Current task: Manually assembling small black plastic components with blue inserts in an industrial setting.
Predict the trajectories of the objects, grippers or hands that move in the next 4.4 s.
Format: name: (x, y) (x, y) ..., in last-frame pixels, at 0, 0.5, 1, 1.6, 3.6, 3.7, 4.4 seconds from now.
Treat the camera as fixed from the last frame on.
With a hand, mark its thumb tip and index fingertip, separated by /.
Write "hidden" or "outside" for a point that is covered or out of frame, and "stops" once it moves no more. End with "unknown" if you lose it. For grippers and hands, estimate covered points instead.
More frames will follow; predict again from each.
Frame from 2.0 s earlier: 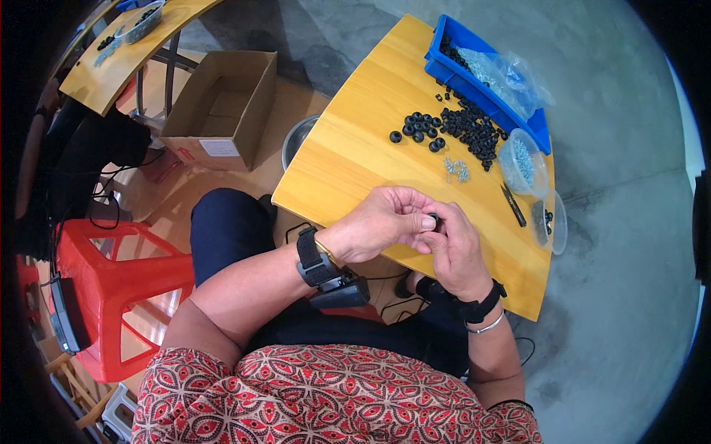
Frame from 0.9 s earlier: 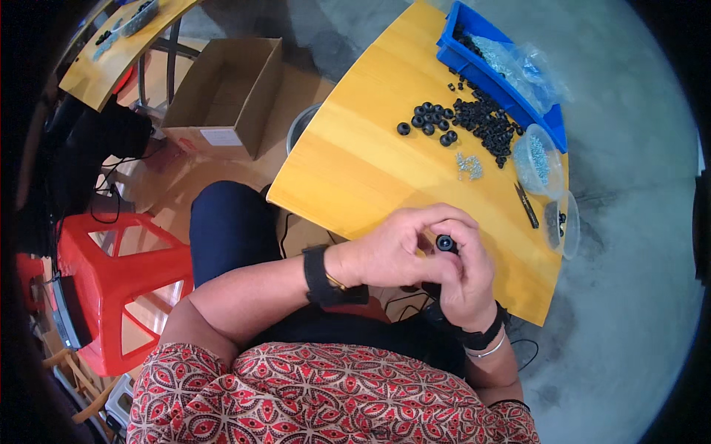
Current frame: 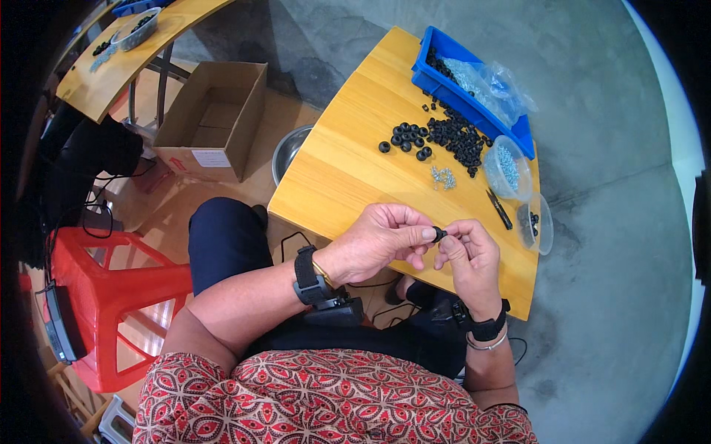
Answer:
left hand: (428, 230)/(434, 231) (423, 224)/(430, 231) (441, 271)/(450, 279) outside/(575, 423) (390, 186)/(386, 165) (391, 186)/(387, 165) (420, 242)/(429, 235)
right hand: (444, 238)/(445, 235) (439, 238)/(441, 225) (529, 220)/(532, 212) (471, 193)/(469, 187) (437, 146)/(431, 140) (437, 146)/(433, 141) (469, 197)/(467, 193)

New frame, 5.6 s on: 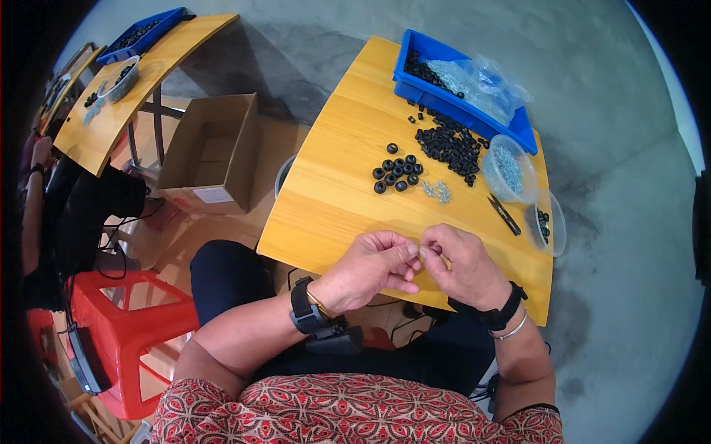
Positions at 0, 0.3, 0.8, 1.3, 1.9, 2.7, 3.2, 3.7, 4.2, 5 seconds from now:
round black plastic cap: (380, 188) (380, 188) (380, 188) (395, 206) (420, 236) (436, 369) (444, 373) (445, 368) (445, 360) (437, 343)
small black plastic plug: (437, 249) (441, 247) (460, 228) hidden hidden (516, 382) (509, 394) (510, 384) (496, 376) (496, 345)
tiny silvery-blue insert: (420, 249) (418, 247) (432, 227) (424, 278) (468, 301) (483, 373) (475, 389) (478, 376) (463, 368) (440, 339)
left hand: (412, 244)/(420, 254) (409, 243)/(420, 252) (400, 227)/(407, 233) (381, 186)/(371, 177) (420, 223)/(436, 224) (421, 369)/(455, 346) (434, 384)/(455, 360) (432, 369)/(465, 347) (432, 360)/(460, 339) (424, 341)/(448, 329)
right hand: (429, 254)/(431, 246) (426, 250)/(428, 240) (439, 232)/(441, 229) (431, 278)/(434, 277) (473, 306)/(475, 301) (490, 375)/(502, 374) (482, 389)/(496, 389) (483, 379)/(495, 378) (471, 369)/(481, 369) (459, 348)/(473, 333)

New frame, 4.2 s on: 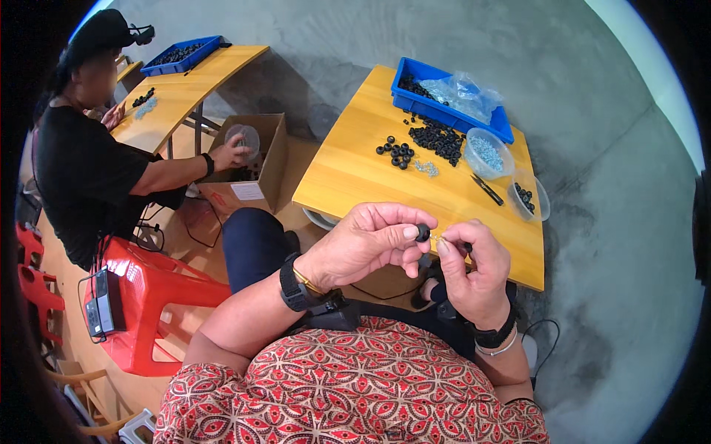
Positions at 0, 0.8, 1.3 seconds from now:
round black plastic cap: (422, 232) (413, 218) (403, 200)
small black plastic plug: (467, 246) (465, 230) hidden
tiny silvery-blue insert: (437, 238) (416, 217) (405, 200)
left hand: (411, 227)/(433, 221) (405, 215)/(423, 214) (394, 200)/(411, 199)
right hand: (445, 242)/(450, 236) (436, 235)/(444, 220) (481, 200)/(471, 187)

